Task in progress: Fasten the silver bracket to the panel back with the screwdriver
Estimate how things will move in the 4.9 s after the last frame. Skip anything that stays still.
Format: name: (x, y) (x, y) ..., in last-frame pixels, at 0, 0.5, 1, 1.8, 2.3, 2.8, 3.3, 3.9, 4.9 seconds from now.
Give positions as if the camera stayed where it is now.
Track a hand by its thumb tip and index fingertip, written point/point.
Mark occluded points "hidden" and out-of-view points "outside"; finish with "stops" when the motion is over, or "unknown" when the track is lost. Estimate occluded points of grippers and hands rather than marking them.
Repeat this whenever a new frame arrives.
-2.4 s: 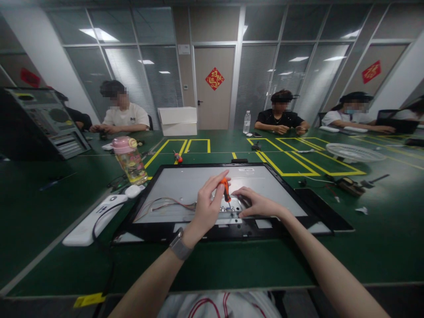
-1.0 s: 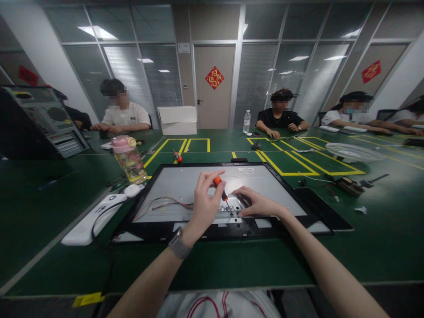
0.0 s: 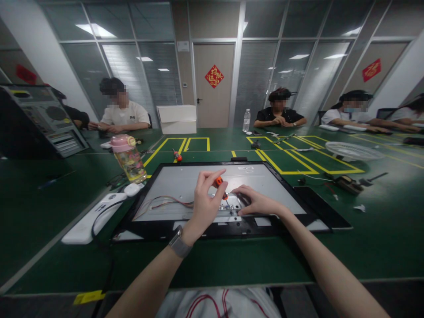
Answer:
orange and black screwdriver: (224, 193) (224, 192) (225, 191) (226, 193) (225, 193) (223, 191) (224, 191) (211, 185) (210, 189)
left hand: (223, 182)/(225, 171) (220, 181)/(225, 170) (221, 182)/(225, 170) (224, 182)/(227, 175) (223, 181)/(226, 171) (220, 179)/(222, 170) (222, 182)/(226, 171) (213, 174)/(209, 165) (215, 179)/(214, 170)

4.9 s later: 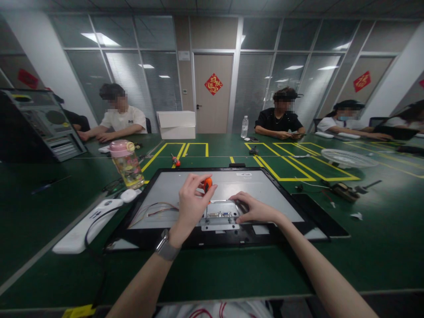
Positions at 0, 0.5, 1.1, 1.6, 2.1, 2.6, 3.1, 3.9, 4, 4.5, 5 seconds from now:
left hand: (213, 186)/(212, 177) (211, 184)/(210, 175) (212, 184)/(210, 176) (211, 189)/(214, 185) (206, 183)/(213, 181) (205, 182)/(212, 180) (206, 183)/(209, 183) (204, 182)/(209, 184) (206, 182)/(208, 183) (200, 179)/(206, 176) (200, 179)/(207, 177)

